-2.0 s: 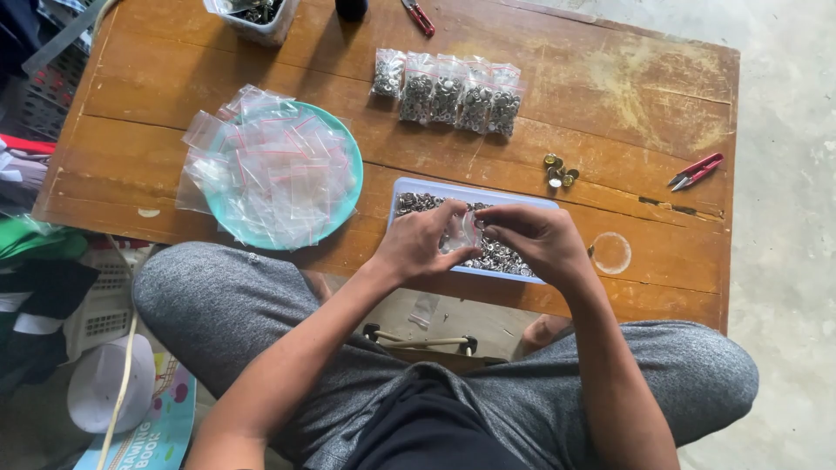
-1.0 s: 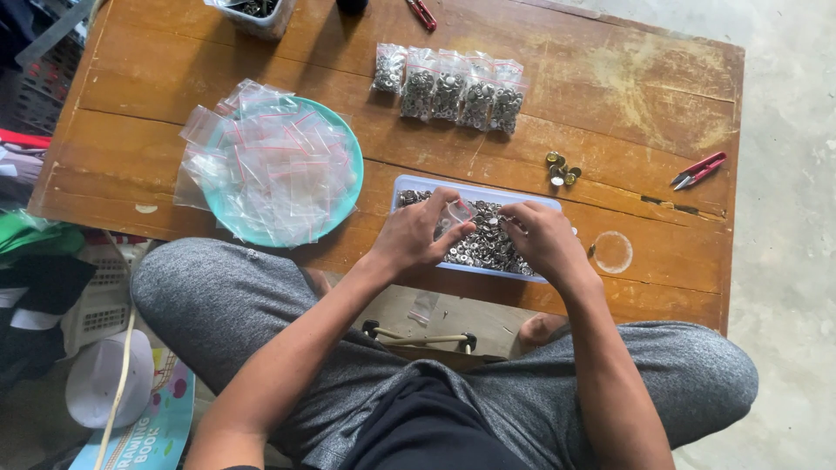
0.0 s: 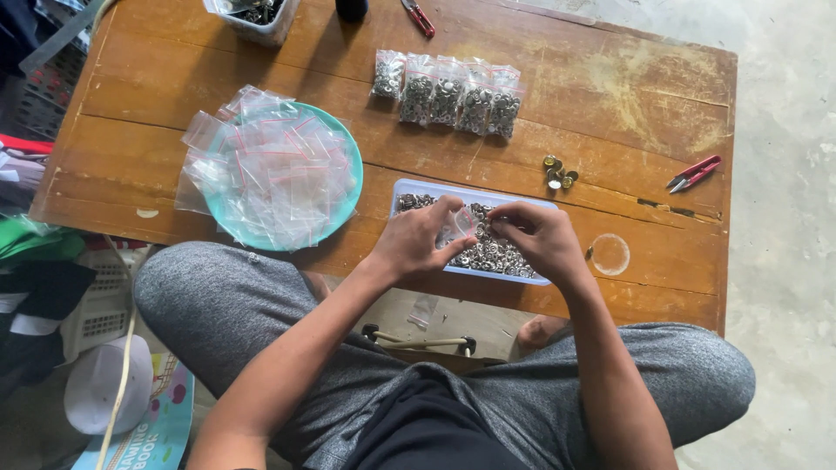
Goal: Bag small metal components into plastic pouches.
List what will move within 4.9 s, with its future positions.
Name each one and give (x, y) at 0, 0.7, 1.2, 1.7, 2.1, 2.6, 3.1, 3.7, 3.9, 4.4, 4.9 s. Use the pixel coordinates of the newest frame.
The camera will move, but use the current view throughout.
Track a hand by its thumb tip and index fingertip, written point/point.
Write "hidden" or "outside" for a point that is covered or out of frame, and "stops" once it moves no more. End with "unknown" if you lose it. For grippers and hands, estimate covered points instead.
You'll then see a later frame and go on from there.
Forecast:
left hand: (471, 242)/(460, 211) (467, 255)/(467, 219) (471, 253)/(470, 221) (475, 250)/(464, 215) (475, 248)/(462, 218) (473, 246)/(465, 215) (471, 248)/(465, 219) (470, 258)/(467, 225) (471, 258)/(467, 223) (473, 258)/(468, 228) (470, 246)/(463, 220)
right hand: (496, 227)/(488, 213) (485, 234)/(480, 217) (483, 237)/(475, 223) (500, 216)/(490, 204) (471, 245)/(473, 231) (488, 231)/(474, 222) (492, 228)/(484, 216) (482, 239)/(477, 224) (483, 236)/(480, 223) (488, 236)/(478, 223) (478, 245)/(469, 230)

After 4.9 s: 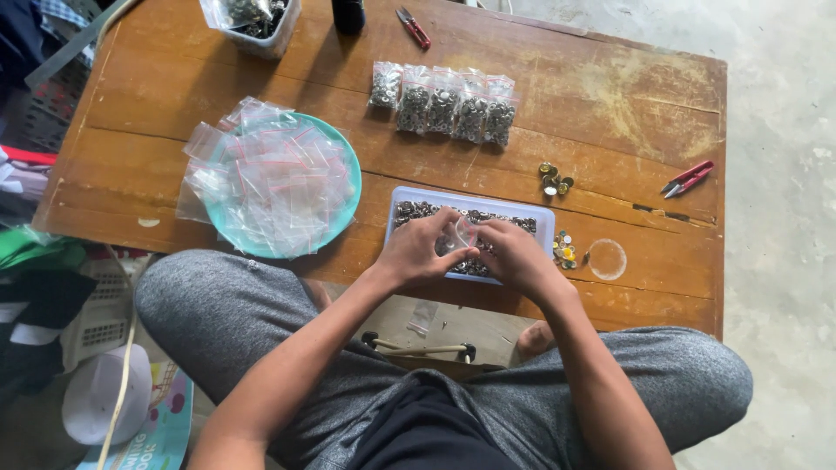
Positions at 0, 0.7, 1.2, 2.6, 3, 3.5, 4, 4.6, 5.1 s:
small clear zip pouch: (458, 235) (460, 235) (462, 245) (455, 239) (457, 241) (460, 239) (456, 230) (441, 222) (443, 223)
left hand: (471, 253)/(464, 227) (474, 257)/(464, 229) (475, 264)/(463, 235) (465, 255)/(454, 229) (467, 257)/(459, 228) (476, 254)/(471, 227) (472, 246)/(467, 220) (468, 238)/(458, 204) (468, 234)/(457, 215)
right hand: (479, 252)/(470, 236) (487, 233)/(477, 218) (485, 244)/(475, 226) (478, 237)/(476, 238) (483, 233)/(471, 221) (483, 237)/(474, 224) (493, 226)/(487, 217) (463, 265)/(453, 236) (478, 238)/(469, 231)

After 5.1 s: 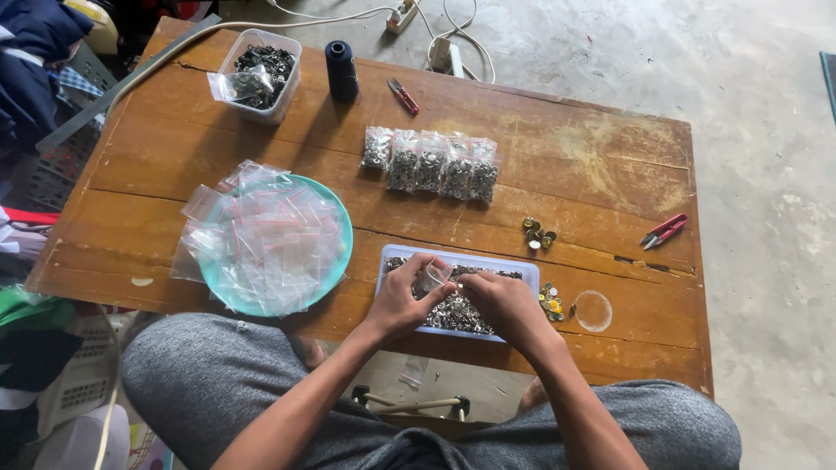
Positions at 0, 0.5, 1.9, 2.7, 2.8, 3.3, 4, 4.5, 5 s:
small clear zip pouch: (432, 278) (436, 282) (443, 293) (437, 277) (442, 278) (444, 292) (451, 300) (445, 290) (441, 289)
left hand: (457, 289)/(445, 270) (458, 296)/(448, 276) (461, 309)/(450, 284) (452, 299)/(445, 265) (453, 296)/(444, 276) (465, 310)/(457, 287) (463, 319)/(458, 293) (462, 320)/(456, 285) (456, 315)/(452, 285)
right hand: (467, 290)/(458, 284) (474, 284)/(464, 274) (479, 299)/(465, 291) (482, 288)/(475, 277) (482, 285)/(474, 272) (474, 288)/(468, 270) (474, 295)/(462, 284) (493, 294)/(485, 278) (468, 318)/(462, 296)

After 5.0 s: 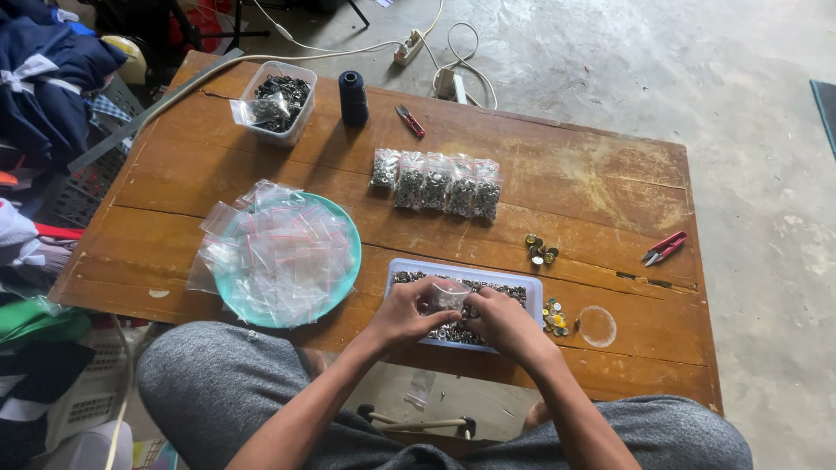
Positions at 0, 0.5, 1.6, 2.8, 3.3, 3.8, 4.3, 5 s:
right hand: (473, 327)/(467, 306) (483, 313)/(477, 302) (474, 307)/(462, 293) (485, 306)/(473, 301) (485, 311)/(474, 307) (484, 295)/(472, 292) (481, 294)/(470, 284) (472, 305)/(463, 301)

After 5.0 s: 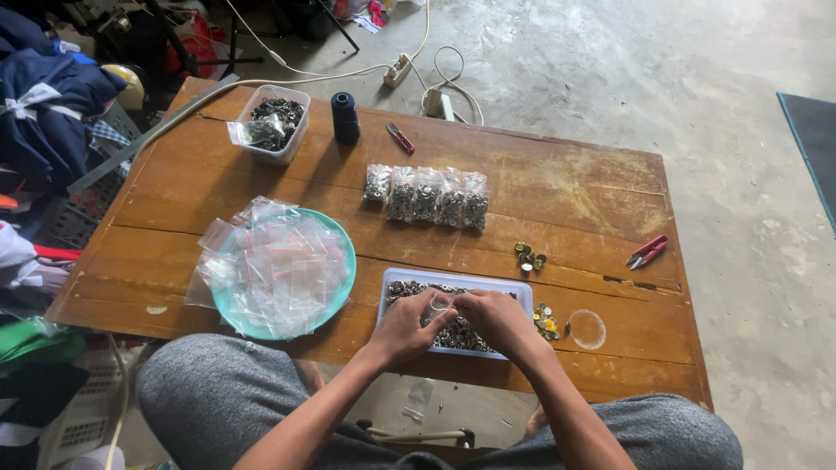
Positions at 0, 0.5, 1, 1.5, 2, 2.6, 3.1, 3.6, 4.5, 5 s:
left hand: (455, 311)/(447, 310) (457, 311)/(446, 309) (453, 312)/(446, 311) (454, 313)/(445, 312) (457, 323)/(447, 313) (457, 329)/(450, 311) (455, 327)/(454, 297) (458, 309)/(450, 288) (462, 315)/(446, 295) (463, 317)/(449, 308)
right hand: (463, 313)/(455, 309) (476, 303)/(464, 302) (479, 305)/(470, 307) (475, 308)/(468, 301) (460, 300)/(447, 293) (461, 302)/(453, 295) (450, 329)/(446, 305) (458, 302)/(459, 302) (462, 305)/(465, 310) (455, 318)/(457, 312)

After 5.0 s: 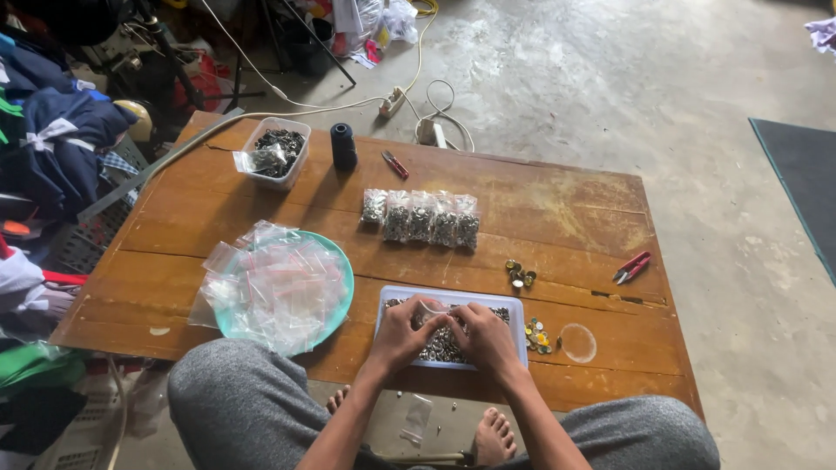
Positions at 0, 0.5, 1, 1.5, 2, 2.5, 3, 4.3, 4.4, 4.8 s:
small clear zip pouch: (432, 315) (428, 312) (429, 315) (442, 335) (443, 335) (439, 336) (440, 335) (434, 322) stops
left hand: (455, 318)/(442, 311) (449, 314)/(441, 311) (448, 319)/(442, 316) (457, 344)/(437, 341) (457, 343)/(442, 333) (458, 345)/(445, 336) (458, 344)/(450, 334) (439, 316)/(441, 325) (441, 318)/(436, 313) (438, 315)/(440, 317)
right hand: (448, 323)/(451, 318) (443, 334)/(443, 326) (457, 313)/(459, 309) (454, 327)/(447, 317) (455, 327)/(450, 316) (456, 337)/(450, 325) (455, 335)/(452, 326) (447, 354)/(444, 333) (447, 355)/(445, 341) (452, 338)/(450, 333)

